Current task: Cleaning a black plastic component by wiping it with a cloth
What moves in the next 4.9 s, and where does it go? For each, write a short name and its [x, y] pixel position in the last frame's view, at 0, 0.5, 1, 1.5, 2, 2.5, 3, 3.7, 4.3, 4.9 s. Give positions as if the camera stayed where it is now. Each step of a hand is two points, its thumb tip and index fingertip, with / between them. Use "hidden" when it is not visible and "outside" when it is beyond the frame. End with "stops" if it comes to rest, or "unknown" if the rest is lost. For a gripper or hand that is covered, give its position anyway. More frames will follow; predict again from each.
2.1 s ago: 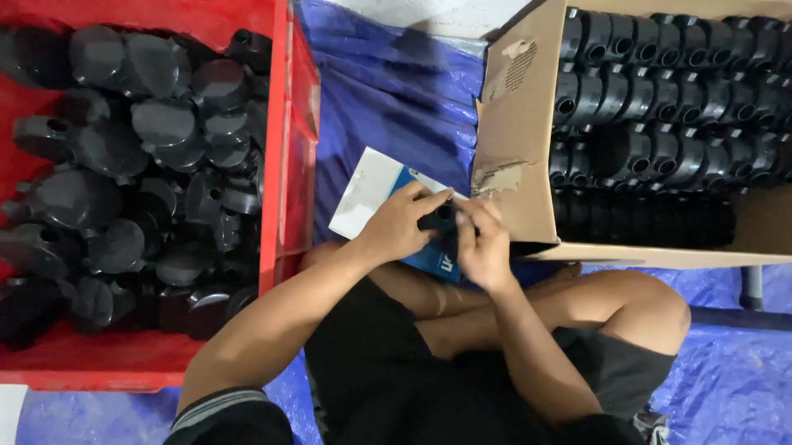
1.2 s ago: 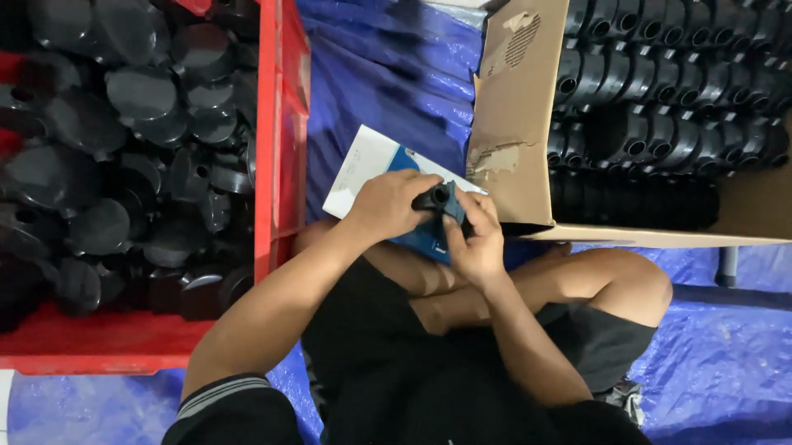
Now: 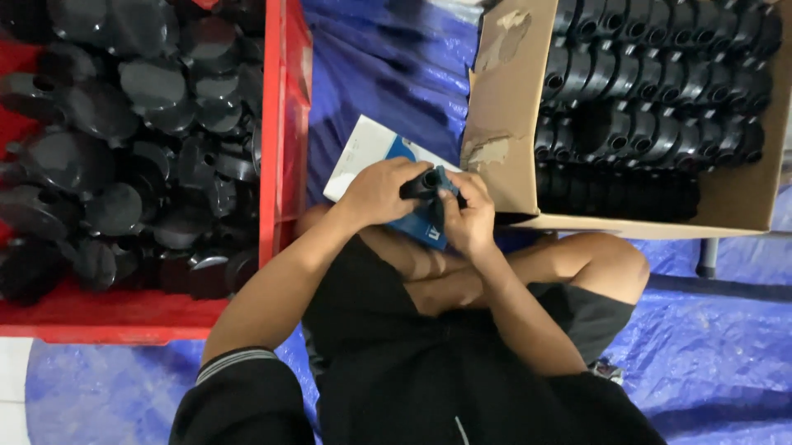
small blue-grey scraper with black grip: [449, 187] [452, 179] [452, 181] [452, 171] [438, 165] [439, 168] [442, 166] [442, 163] [441, 163] [445, 171]
left hand: [418, 203]/[430, 166] [419, 201]/[429, 161] [419, 196]/[431, 159] [422, 202]/[434, 168] [417, 198]/[427, 164] [415, 197]/[428, 163] [418, 197]/[426, 160] [420, 190]/[426, 152] stops
right hand: [442, 188]/[444, 174] [445, 183]/[449, 164] [440, 183]/[445, 164] [449, 173]/[447, 160] [444, 167]/[439, 153] stops

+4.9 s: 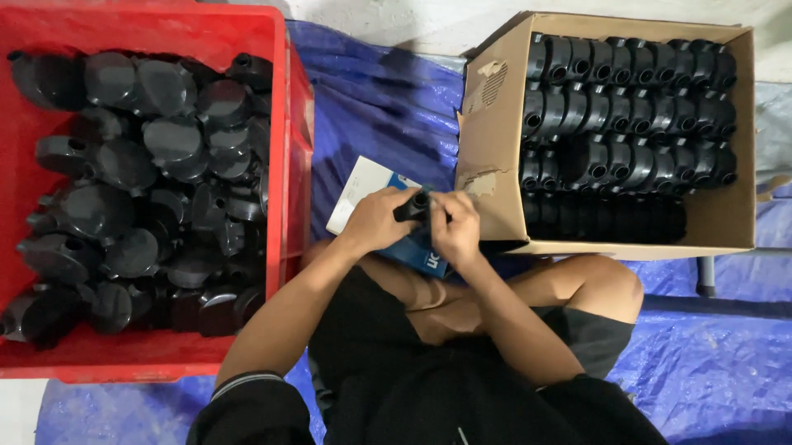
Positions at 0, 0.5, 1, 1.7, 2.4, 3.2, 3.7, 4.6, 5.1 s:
left hand: [417, 222]/[419, 188] [420, 223]/[418, 190] [418, 225]/[414, 190] [417, 222]/[411, 189] [416, 223]/[410, 191] [426, 236]/[416, 203] [427, 226]/[419, 194] [415, 225]/[416, 185] [415, 218]/[415, 187]
right hand: [435, 203]/[430, 194] [432, 214]/[434, 204] [424, 220]/[420, 214] [437, 205]/[436, 202] [431, 204]/[430, 199] [442, 197]/[439, 191] [442, 204]/[443, 197] [431, 206]/[428, 201] [432, 212]/[430, 207]

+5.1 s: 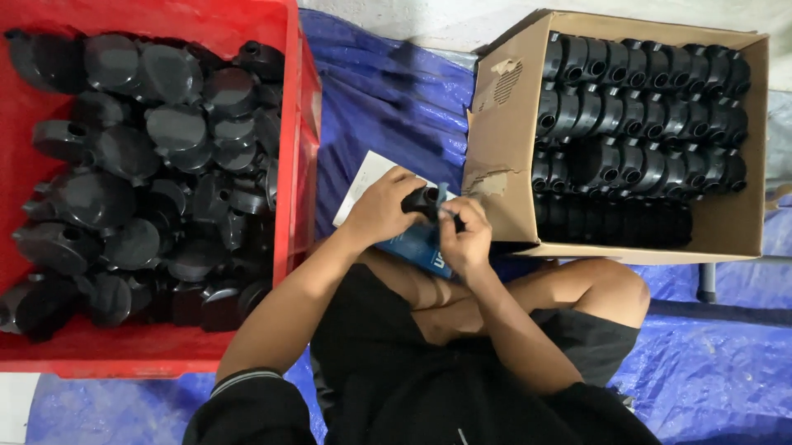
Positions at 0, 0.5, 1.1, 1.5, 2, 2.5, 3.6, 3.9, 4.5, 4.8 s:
small blue-grey scraper with black grip: [444, 204] [422, 215] [451, 193] [445, 186] [435, 197] [450, 189] [437, 201] [434, 206] [443, 207] [438, 202]
right hand: [444, 212]/[441, 207] [426, 216]/[421, 212] [462, 195]/[454, 195] [456, 204]/[447, 195] [434, 204]/[436, 199] [448, 197]/[448, 182] [431, 214]/[441, 192] [420, 223]/[429, 204] [442, 215]/[439, 198] [436, 202]/[433, 195]

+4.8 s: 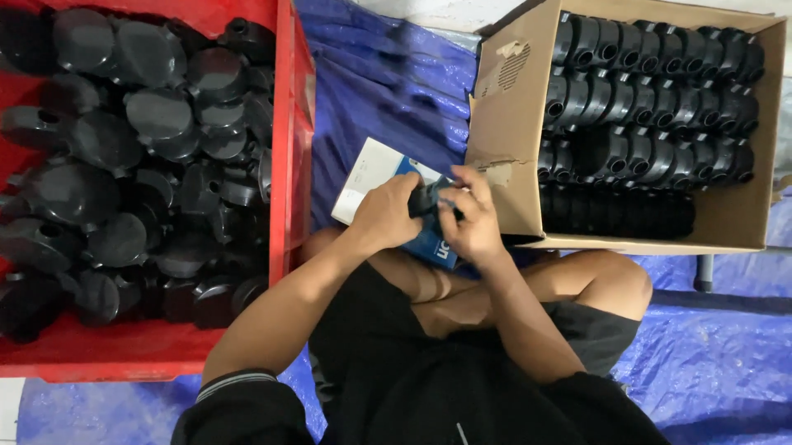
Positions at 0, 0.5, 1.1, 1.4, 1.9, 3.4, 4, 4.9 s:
small blue-grey scraper with black grip: [445, 198] [451, 204] [446, 202] [455, 202] [443, 215] [453, 217] [459, 216] [455, 209]
left hand: [419, 221]/[422, 188] [423, 220]/[426, 188] [426, 221]/[425, 192] [429, 212]/[424, 187] [428, 213]/[427, 184] [441, 236]/[446, 182] [436, 223]/[434, 192] [435, 224]/[429, 196]
right hand: [444, 198]/[441, 191] [444, 207]/[435, 201] [453, 195]/[444, 189] [450, 195]/[449, 190] [445, 203]/[438, 203] [453, 212]/[449, 206] stops

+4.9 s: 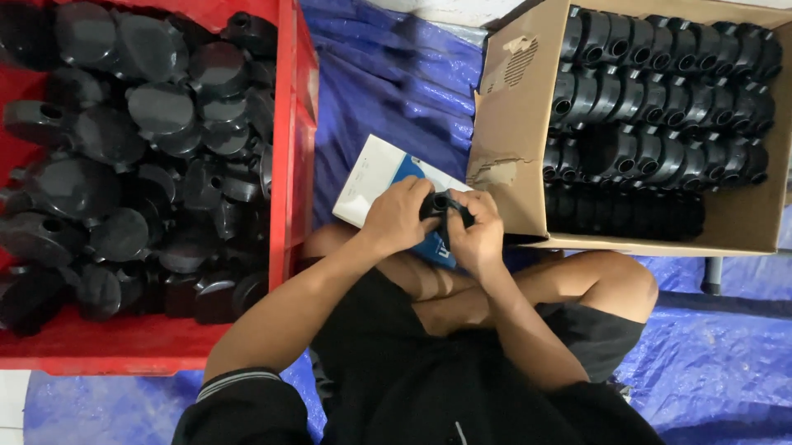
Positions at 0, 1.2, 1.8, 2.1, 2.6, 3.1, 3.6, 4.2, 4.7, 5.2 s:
left hand: [437, 222]/[431, 194] [437, 220]/[436, 192] [431, 221]/[439, 190] [430, 221]/[436, 177] [428, 219]/[438, 184] [431, 215]/[441, 188] [434, 217]/[446, 191] [433, 220]/[441, 184] [427, 214]/[426, 187] [423, 210]/[426, 181]

